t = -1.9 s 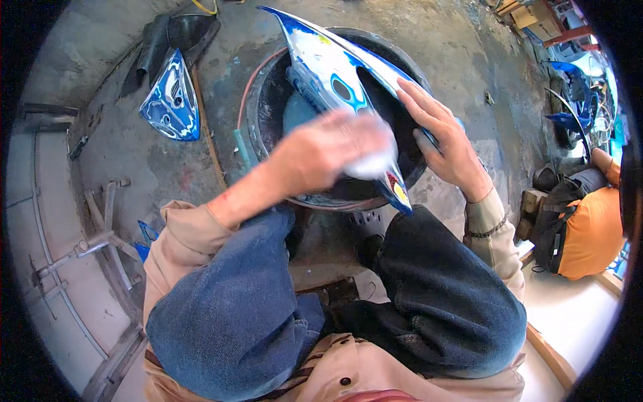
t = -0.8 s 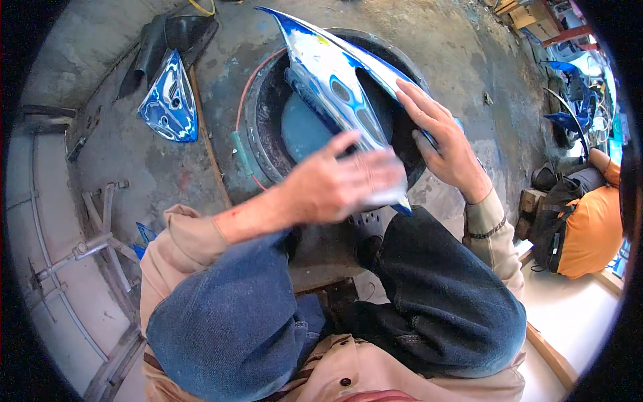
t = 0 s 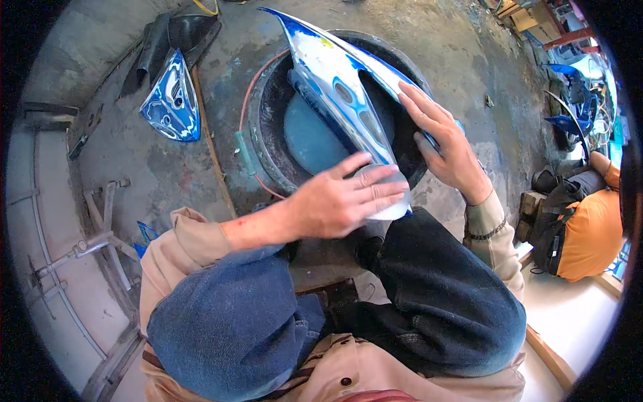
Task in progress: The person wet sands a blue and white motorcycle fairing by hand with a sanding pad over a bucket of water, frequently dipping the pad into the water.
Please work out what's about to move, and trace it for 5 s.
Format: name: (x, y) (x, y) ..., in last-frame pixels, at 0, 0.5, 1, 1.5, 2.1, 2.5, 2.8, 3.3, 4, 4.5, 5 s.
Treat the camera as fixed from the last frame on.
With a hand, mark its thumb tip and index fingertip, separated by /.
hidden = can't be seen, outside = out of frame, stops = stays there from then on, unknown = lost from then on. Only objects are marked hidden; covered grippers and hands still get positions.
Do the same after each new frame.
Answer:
long blue and white motorcycle fairing: (350, 80) (350, 79) (348, 78) (351, 79) (350, 79) (371, 76) (423, 69) (420, 75) (404, 79) (401, 84) (411, 79)
round sanding pad: (382, 193) (334, 109) (319, 89) (329, 98) (270, 76) (280, 84) (324, 111) (321, 92) (315, 52) (400, 54) hidden
left hand: (366, 199)/(396, 186) (333, 126)/(349, 100) (329, 112)/(335, 81) (327, 113)/(331, 81) (261, 62)/(270, 58) (272, 64)/(284, 61) (332, 102)/(330, 102) (314, 115)/(319, 107) (324, 59)/(335, 56) (398, 56)/(419, 52) (306, 97)/(310, 93)
right hand: (425, 138)/(401, 93) (425, 139)/(398, 92) (424, 137)/(399, 93) (423, 137)/(397, 92) (407, 126)/(410, 76) (422, 128)/(419, 73) (458, 127)/(458, 70) (460, 131)/(461, 76) (448, 134)/(446, 76) (445, 133)/(442, 71) (447, 127)/(445, 67)

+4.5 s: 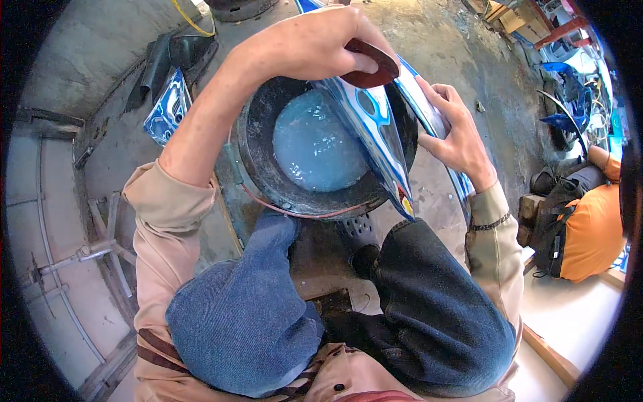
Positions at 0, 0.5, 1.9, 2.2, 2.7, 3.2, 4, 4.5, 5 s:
long blue and white motorcycle fairing: (379, 94) (389, 89) (358, 67) (340, 85) (325, 92) (326, 92) (329, 92) stops
round sanding pad: (370, 64) hidden (348, 80) (295, 84) (289, 104) (364, 176) (347, 151) (368, 185) (340, 125)
left hand: (367, 67)/(388, 60) (298, 113)/(302, 109) (354, 91)/(374, 79) (295, 83)/(315, 64) (278, 117)/(303, 89) (353, 187)/(381, 166) (346, 170)/(365, 142) (359, 199)/(388, 181) (344, 147)/(360, 120)
right hand: (425, 138)/(419, 78) (427, 132)/(421, 74) (405, 115)/(400, 66) (395, 118)/(385, 72) (379, 115)/(364, 77) (369, 113)/(368, 75) (375, 115)/(371, 77) (381, 115)/(376, 78) (401, 201)/(406, 178)

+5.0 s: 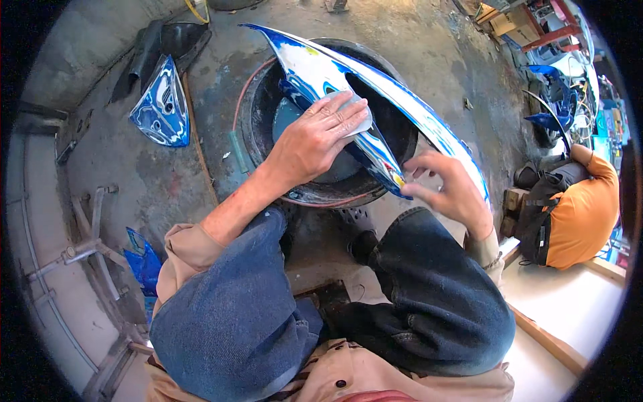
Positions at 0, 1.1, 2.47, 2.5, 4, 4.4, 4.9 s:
round sanding pad: (348, 115) (318, 98) (354, 178) (357, 185) (360, 176) (369, 176) (366, 182)
left hand: (350, 136)/(368, 110) (322, 121)/(337, 91) (339, 168)/(358, 149) (344, 186)/(366, 170) (352, 184)/(374, 170) (356, 188)/(381, 174) (354, 188)/(379, 177)
right hand: (405, 189)/(409, 168) (396, 210)/(409, 139) unknown

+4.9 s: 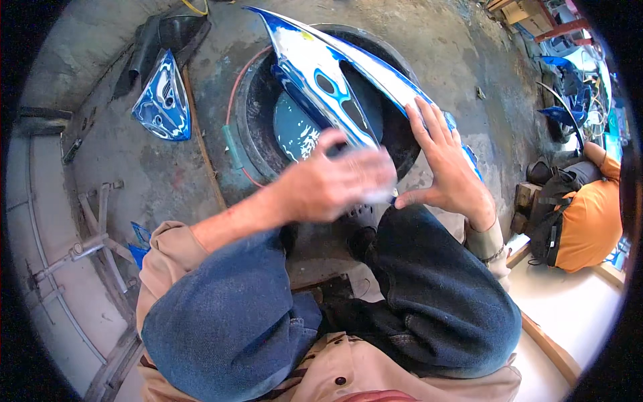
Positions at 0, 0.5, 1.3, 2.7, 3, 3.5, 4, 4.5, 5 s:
round sanding pad: (368, 177) (337, 120) (348, 151) (316, 100) (326, 102) (302, 74) (296, 77) (343, 128) (298, 81)
left hand: (355, 183)/(382, 172) (341, 155)/(364, 134) (338, 164)/(360, 147) (307, 113)/(327, 89) (314, 111)/(321, 82) (309, 91)/(308, 63) (301, 90)/(299, 64) (329, 132)/(339, 103) (306, 100)/(307, 74)

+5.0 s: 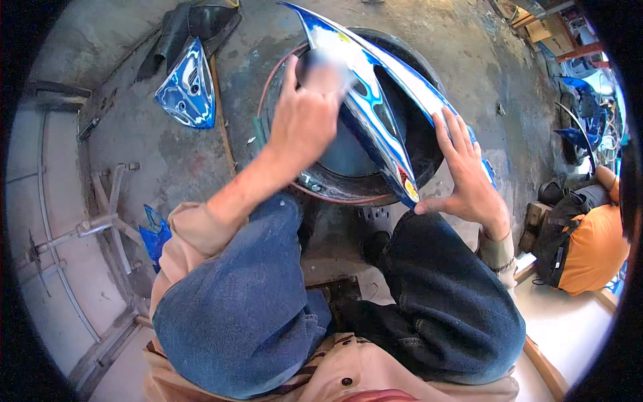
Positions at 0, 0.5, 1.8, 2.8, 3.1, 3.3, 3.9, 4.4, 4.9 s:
round sanding pad: (330, 80) (343, 103) (370, 122) (369, 110) (393, 163) (371, 112) (368, 105) (336, 70) (321, 92)
left hand: (336, 100)/(339, 75) (346, 111)/(348, 87) (363, 149)/(389, 130) (356, 125)/(376, 108) (373, 162)/(402, 148) (366, 138)/(385, 120) (353, 121)/(373, 104) (335, 82)/(343, 63) (331, 94)/(326, 72)

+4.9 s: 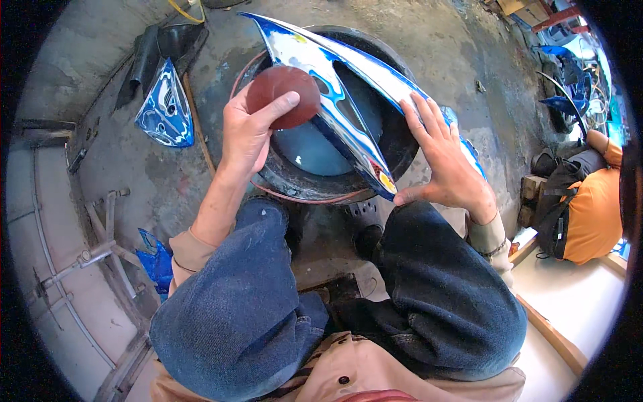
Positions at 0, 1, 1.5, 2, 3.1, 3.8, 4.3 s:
round sanding pad: (284, 96) (327, 123) (367, 190) (346, 139) (355, 172) (335, 125) (365, 183)
left hand: (293, 97)/(287, 76) (329, 144)/(350, 123) (358, 187)/(380, 175) (351, 164)/(370, 149) (347, 175)/(370, 162) (338, 149)/(363, 139) (353, 184)/(382, 173)

